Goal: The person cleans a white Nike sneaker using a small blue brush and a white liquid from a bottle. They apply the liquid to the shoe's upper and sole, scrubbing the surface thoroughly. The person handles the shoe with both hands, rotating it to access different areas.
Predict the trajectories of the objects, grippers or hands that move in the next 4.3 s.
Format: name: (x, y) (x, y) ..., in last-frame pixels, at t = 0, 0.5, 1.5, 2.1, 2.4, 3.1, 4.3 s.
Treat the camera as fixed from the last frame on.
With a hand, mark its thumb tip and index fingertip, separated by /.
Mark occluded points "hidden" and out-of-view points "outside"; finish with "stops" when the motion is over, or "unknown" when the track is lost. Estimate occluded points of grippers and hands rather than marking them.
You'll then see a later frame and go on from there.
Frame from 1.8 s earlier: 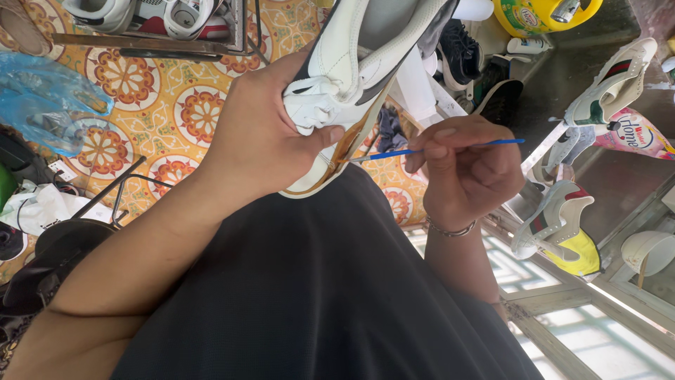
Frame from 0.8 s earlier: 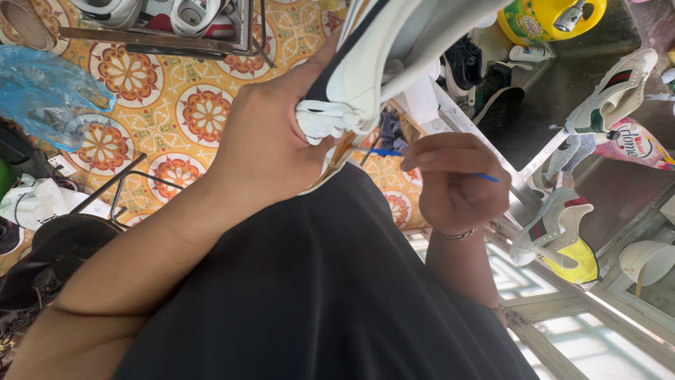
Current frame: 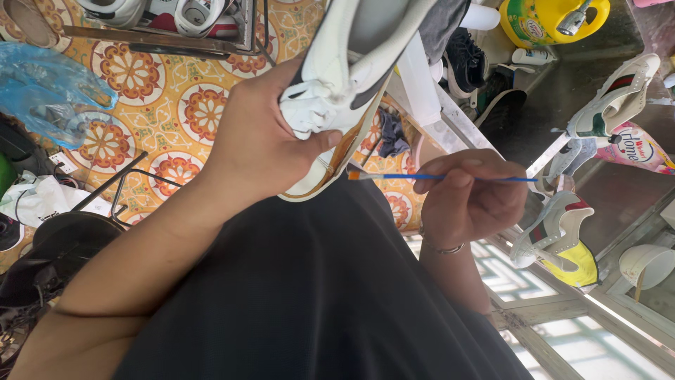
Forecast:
white Nike sneaker with black swoosh: (346, 82) (355, 84) (349, 128) (324, 140) (307, 139) (313, 148) (325, 141)
small blue brush: (439, 177) (441, 183) (402, 138) (407, 135) (499, 168) (442, 155) (444, 162)
left hand: (340, 136)/(337, 71) (345, 138)/(341, 65) (358, 201)/(356, 146) (331, 139)/(317, 127) (313, 130)/(248, 71) (322, 149)/(297, 30) (328, 146)/(337, 51)
right hand: (461, 165)/(472, 160) (439, 169)/(455, 170) (393, 132)/(382, 120) (405, 136)/(389, 119) (499, 159)/(501, 141) (452, 159)/(452, 155) (457, 169)/(452, 167)

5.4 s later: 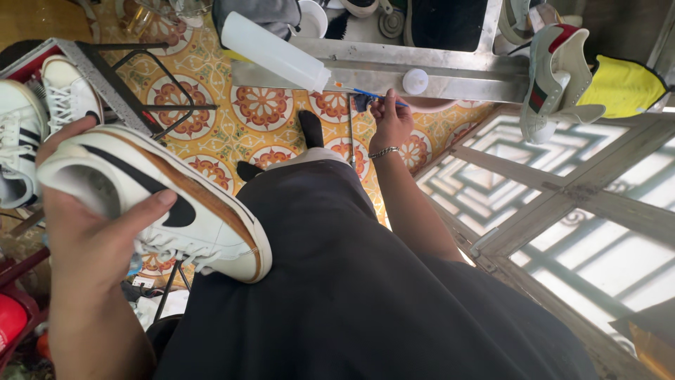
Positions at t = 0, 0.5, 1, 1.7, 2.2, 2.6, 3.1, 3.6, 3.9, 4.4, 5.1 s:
white Nike sneaker with black swoosh: (163, 203) (158, 204) (138, 224) (102, 238) (84, 241) (82, 244) (81, 246) (88, 238) (80, 246) (91, 249) (106, 257)
small blue brush: (371, 95) (361, 91) (366, 65) (182, 209) (179, 215) (198, 219) (199, 213) (190, 222) (201, 156) (215, 67) outside
translucent white plastic bottle: (275, 53) (275, 53) (275, 53) (275, 53) (275, 53) (275, 53) (275, 53) (275, 53) (275, 53) (248, 28) (225, 67)
left hand: (171, 197)/(90, 126) (164, 196)/(80, 122) (146, 203)/(32, 154) (92, 214)/outside (80, 218)/outside (80, 225)/outside (82, 226)/outside (89, 222)/outside (79, 224)/outside (80, 236)/outside (93, 241)/outside
right hand: (393, 91)/(388, 95) (380, 85)/(376, 93) (402, 73)/(393, 72) (213, 208)/(208, 211) (210, 221)/(197, 229) (232, 225)/(208, 241) (238, 225)/(214, 233) (228, 222)/(209, 236) (317, 107)/(306, 105) (269, 65)/(275, 22) (250, 54)/(254, 46)

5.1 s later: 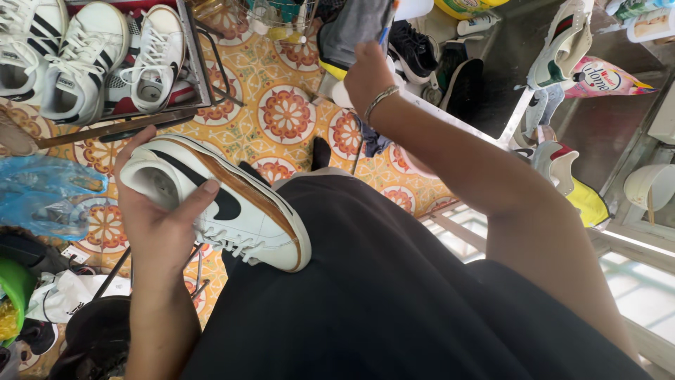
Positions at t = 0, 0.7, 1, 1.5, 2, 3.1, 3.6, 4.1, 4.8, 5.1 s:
white Nike sneaker with black swoosh: (218, 203) (213, 204) (215, 203) (238, 198) (242, 193) (245, 187) (252, 187) (253, 185) (245, 182) (244, 180)
small blue brush: (384, 34) (346, 58) (330, 75) (469, 98) (378, 92) (433, 99) (429, 108) (412, 168) (310, 193) (309, 186)
translucent white plastic bottle: (344, 93) (350, 87) (311, 99) stops
left hand: (216, 185)/(153, 135) (211, 187)/(152, 129) (213, 185)/(156, 128) (233, 180)/(163, 110) (244, 179)/(187, 109) (253, 172)/(194, 106) (259, 166)/(207, 95) (247, 160)/(225, 102) (239, 160)/(210, 105) (238, 160)/(208, 106)
right hand: (363, 92)/(368, 87) (338, 95)/(345, 82) (314, 95)/(314, 70) (476, 101)/(472, 57) (377, 93)/(377, 79) (474, 90)/(460, 83) (469, 104)/(453, 97) (443, 170)/(444, 170) (324, 199)/(335, 205) (320, 198)/(332, 202)

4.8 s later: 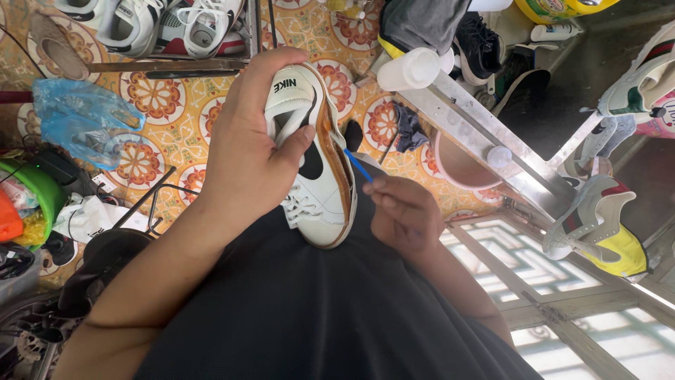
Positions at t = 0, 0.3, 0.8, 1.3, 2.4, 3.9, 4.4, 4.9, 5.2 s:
white Nike sneaker with black swoosh: (312, 154) (312, 152) (312, 151) (312, 155) (309, 154) (298, 141) (300, 140) (305, 141) (310, 143)
small blue brush: (369, 178) (370, 171) (368, 176) (371, 177) (370, 186) (454, 60) (466, 57) (478, 55) (504, 70)
left hand: (307, 130)/(295, 64) (307, 130)/(295, 64) (306, 131)/(294, 64) (306, 137)/(294, 68) (303, 137)/(288, 68) (313, 154)/(248, 90) (313, 152)/(246, 83) (315, 155)/(253, 78) (324, 161)/(262, 76)
right hand: (381, 187)/(395, 196) (377, 185)/(394, 193) (379, 185)/(394, 194) (381, 185)/(397, 198) (383, 204)/(400, 207) (453, 56)/(464, 52) (437, 62)/(439, 69) (484, 52)/(490, 52) (522, 63)/(535, 66)

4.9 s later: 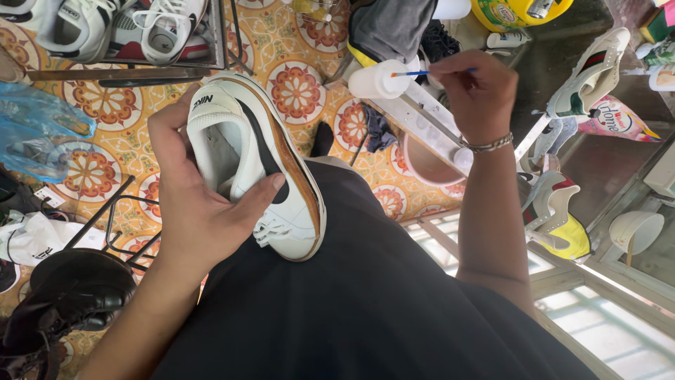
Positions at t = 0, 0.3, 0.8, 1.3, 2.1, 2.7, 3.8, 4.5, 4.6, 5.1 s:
white Nike sneaker with black swoosh: (263, 165) (268, 167) (275, 169) (271, 163) (260, 158) (260, 158) (261, 156) (242, 150) stops
small blue brush: (432, 72) (457, 85) (469, 107) (394, 195) (338, 209) (351, 205) (358, 209) (390, 119) (393, 108) (412, 56)
left hand: (275, 177)/(203, 102) (284, 184)/(212, 100) (296, 187)/(229, 89) (272, 176)/(219, 84) (264, 176)/(199, 86) (267, 178)/(196, 88) (271, 178)/(189, 85) (272, 191)/(199, 112) (271, 189)/(200, 113) (277, 189)/(211, 109)
right hand: (438, 69)/(444, 69) (473, 80)/(484, 83) (487, 105)/(492, 112) (429, 206)/(441, 209) (349, 219)/(361, 226) (367, 216)/(381, 221) (378, 220)/(396, 221) (390, 69)/(385, 71) (388, 65)/(383, 68) (411, 48)/(423, 52)

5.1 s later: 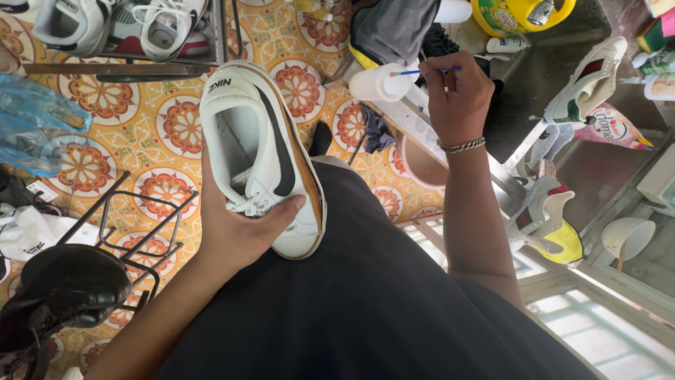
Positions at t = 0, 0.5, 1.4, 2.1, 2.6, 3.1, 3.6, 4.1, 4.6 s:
white Nike sneaker with black swoosh: (267, 159) (288, 160) (309, 151) (325, 148) stops
small blue brush: (425, 71) (454, 94) (464, 110) (400, 184) (396, 193) (398, 187) (408, 184) (402, 203) (398, 195)
left hand: (301, 198)/(241, 121) (322, 208)/(251, 112) (328, 202)/(303, 130) (318, 179)/(287, 90) (317, 184)/(288, 97) (317, 188)/(292, 99) (318, 191)/(296, 105) stops
right hand: (424, 63)/(437, 67) (474, 86)/(480, 93) (484, 109)/(487, 115) (421, 169)/(433, 171) (409, 179)/(427, 180) (413, 178)/(432, 180) (422, 178)/(443, 183) (416, 190)/(437, 194) (405, 190)/(426, 191)

